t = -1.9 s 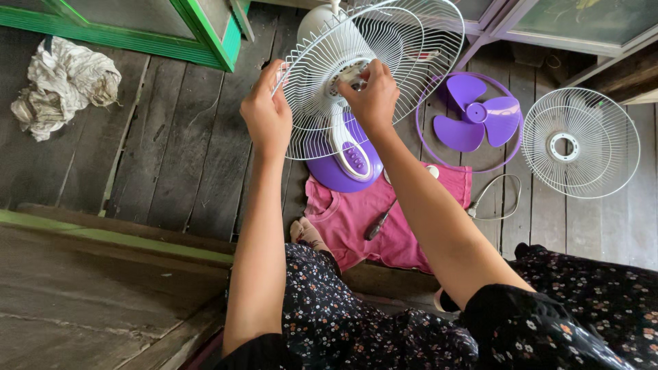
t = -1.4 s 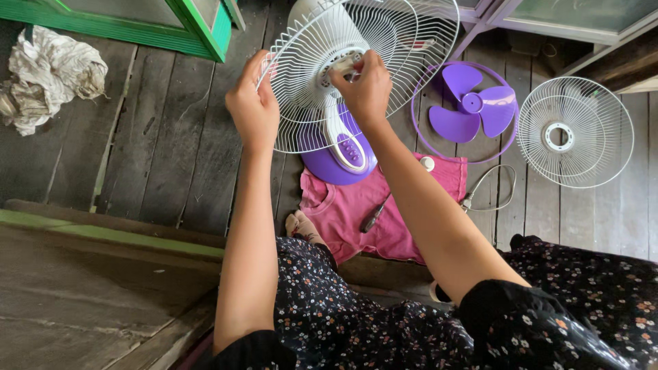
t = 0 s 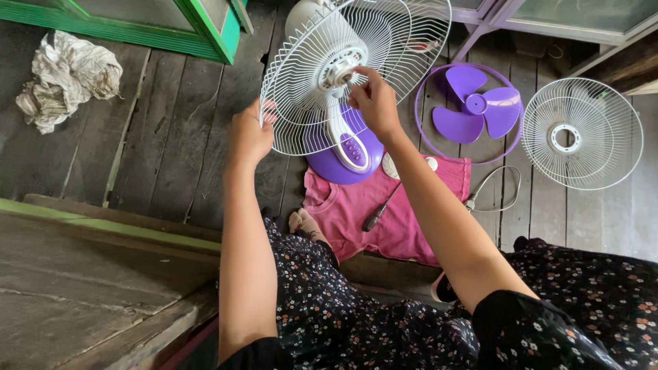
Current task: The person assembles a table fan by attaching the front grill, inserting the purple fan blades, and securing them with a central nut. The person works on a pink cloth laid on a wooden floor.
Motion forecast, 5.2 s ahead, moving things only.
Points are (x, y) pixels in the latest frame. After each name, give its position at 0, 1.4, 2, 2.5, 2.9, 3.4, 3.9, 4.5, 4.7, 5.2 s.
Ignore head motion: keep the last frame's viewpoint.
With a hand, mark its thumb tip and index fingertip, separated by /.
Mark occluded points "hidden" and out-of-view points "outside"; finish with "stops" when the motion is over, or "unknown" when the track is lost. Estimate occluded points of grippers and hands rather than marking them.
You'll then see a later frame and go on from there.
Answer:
left hand: (265, 123)/(272, 104) (277, 62)/(277, 50) (275, 67)/(273, 57) (268, 109)/(256, 96) (282, 139)/(281, 132) (283, 140)/(281, 133) (283, 139)/(282, 133) (325, 158)/(324, 159) (362, 169)/(361, 170) (424, 186)/(424, 187)
right hand: (354, 90)/(358, 71) (332, 71)/(354, 63) (333, 79)/(354, 63) (383, 116)/(385, 108) (353, 119)/(356, 81) (356, 102)/(352, 87) (350, 92)/(351, 82) (409, 156)/(408, 147) (436, 178)/(434, 171) (478, 187)/(473, 185)

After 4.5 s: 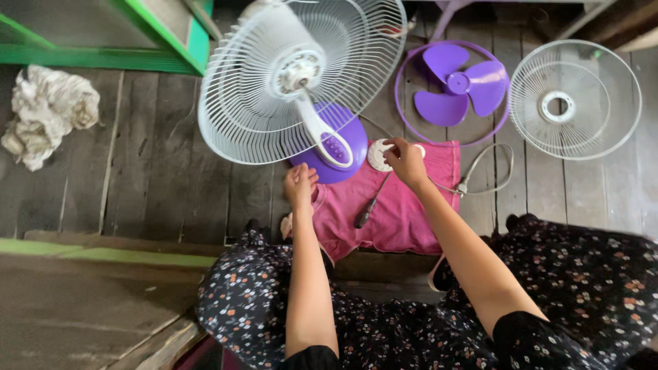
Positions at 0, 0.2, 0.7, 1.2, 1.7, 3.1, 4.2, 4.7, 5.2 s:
white and purple table fan with wire grill: (299, 78) (299, 78) (299, 78) (299, 78) (299, 78) (299, 78) (321, 75) (344, 80) (386, 87)
purple fan blades: (458, 83) (458, 83) (458, 83) (458, 83) (458, 83) (433, 151) (387, 124) (395, 114) (435, 116)
left hand: (305, 164)/(305, 165) (344, 170)/(344, 170) (411, 178)/(412, 179) (412, 183)/(412, 184) (412, 182)/(413, 182) (412, 166)/(417, 154) (257, 76)/(253, 55) (301, 98)/(301, 66) (388, 130)/(389, 81)
right hand: (388, 153)/(385, 144) (420, 171)/(418, 163) (468, 172)/(464, 170) (538, 147)/(530, 150) (458, 126)/(455, 119) (459, 148)/(449, 142) (387, 142)/(375, 123) (395, 130)/(390, 125) (430, 136)/(424, 126)

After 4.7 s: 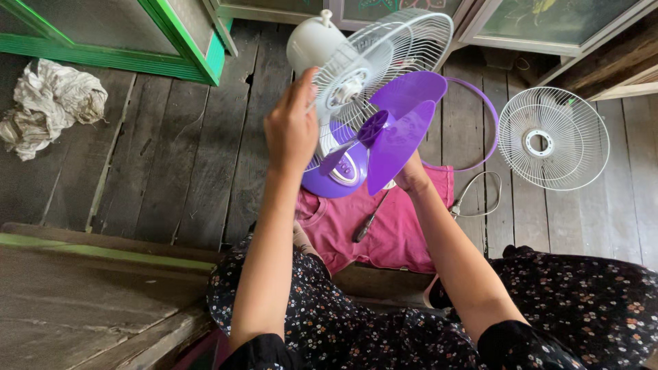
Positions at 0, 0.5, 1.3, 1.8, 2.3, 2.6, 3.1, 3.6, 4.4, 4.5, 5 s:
white and purple table fan with wire grill: (344, 90) (381, 98) (397, 100) (415, 103) (417, 102) (433, 116) (439, 123) (443, 125) (430, 105) (425, 94) (375, 58)
purple fan blades: (387, 128) (422, 131) (440, 132) (456, 136) (460, 129) (467, 140) (466, 149) (466, 152) (457, 132) (443, 124) (372, 90)
left hand: (310, 96)/(313, 68) (382, 124)/(385, 82) (404, 152)/(420, 91) (425, 167)/(439, 102) (429, 172)/(443, 109) (443, 189)/(463, 129) (451, 202)/(464, 136) (449, 210)/(465, 144) (426, 172)/(446, 117) (406, 150)/(428, 99) (306, 76)/(328, 45)
right hand: (387, 137)/(382, 133) (417, 143)/(411, 134) (435, 144)/(432, 132) (445, 150)/(449, 132) (445, 143)/(448, 123) (449, 147)/(441, 132) (448, 154)/(439, 141) (448, 162)/(441, 152) (444, 149)/(450, 126) (435, 140)/(447, 116) (379, 119)/(392, 81)

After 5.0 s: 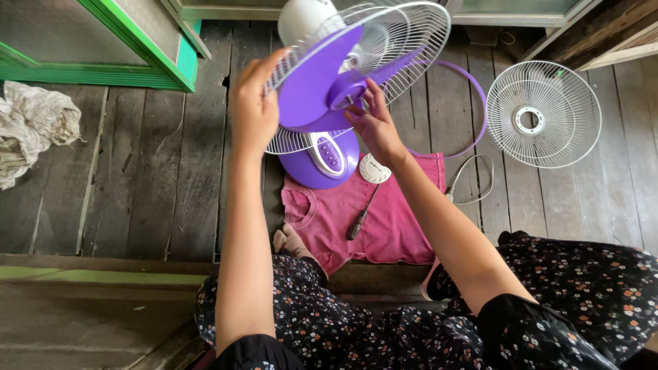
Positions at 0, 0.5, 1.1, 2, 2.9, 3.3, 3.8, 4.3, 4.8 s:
white and purple table fan with wire grill: (344, 57) (318, 66) (309, 74) stops
purple fan blades: (344, 90) (318, 95) (309, 100) (309, 100) (309, 100) (309, 100) (318, 101) (328, 97) (328, 97)
small white blade nut: (407, 160) (407, 160) (407, 160) (411, 154) (347, 129) (321, 124) (328, 119) (336, 113) (335, 113)
left hand: (269, 84)/(287, 51) (226, 96)/(230, 63) (325, 135)/(335, 117) (342, 136)/(351, 121) (281, 134)/(275, 127) (228, 122)/(187, 115) (254, 95)/(240, 86) (282, 96)/(264, 72) (293, 99)/(264, 73)
right hand: (355, 120)/(366, 78) (350, 130)/(350, 86) (422, 170)/(420, 161) (411, 169)/(407, 156) (341, 145)/(355, 128) (324, 137)/(337, 119) (331, 132)/(344, 113) (342, 126)/(357, 109) (341, 121)/(348, 105)

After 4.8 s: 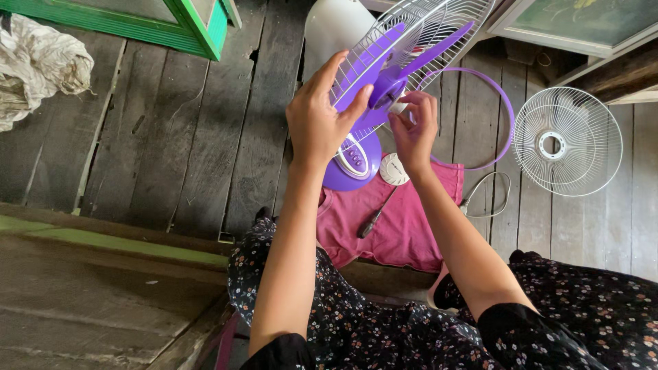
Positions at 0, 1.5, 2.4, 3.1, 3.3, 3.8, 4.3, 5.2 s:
purple fan blades: (386, 87) (379, 88) (379, 89) (376, 89) (377, 88) (376, 90) (374, 90) (371, 92)
small white blade nut: (398, 106) (382, 102) (383, 102) (380, 102) stops
left hand: (365, 84)/(342, 52) (331, 85)/(322, 56) (329, 85)/(320, 57) (327, 85)/(317, 58) (327, 86)/(318, 58) (327, 87)/(317, 60) (324, 86)/(315, 60) (321, 87)/(309, 60)
right hand: (390, 115)/(402, 100) (381, 108)/(399, 101) (382, 109)/(393, 101) (387, 108)/(397, 97) (382, 109)/(390, 100) stops

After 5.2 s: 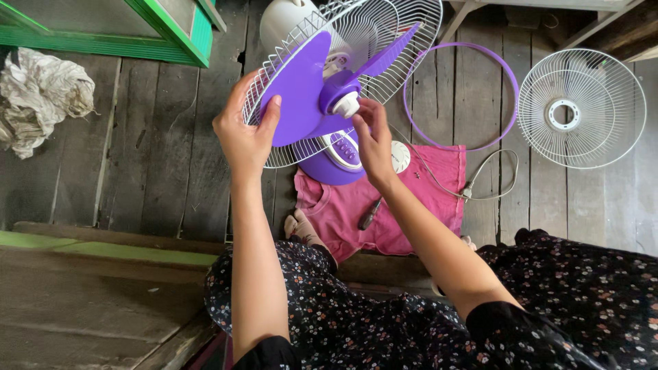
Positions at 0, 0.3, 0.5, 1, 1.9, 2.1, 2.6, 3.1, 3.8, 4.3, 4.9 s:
right hand: (352, 117)/(356, 98) (358, 124)/(359, 104) (353, 119)/(356, 99) (355, 107)/(355, 102) (356, 117)/(357, 100) (355, 126)/(349, 109) (360, 121)/(361, 102) (363, 113)/(361, 104) (358, 100)/(348, 109) (352, 102)/(354, 105) (357, 95)/(340, 107)

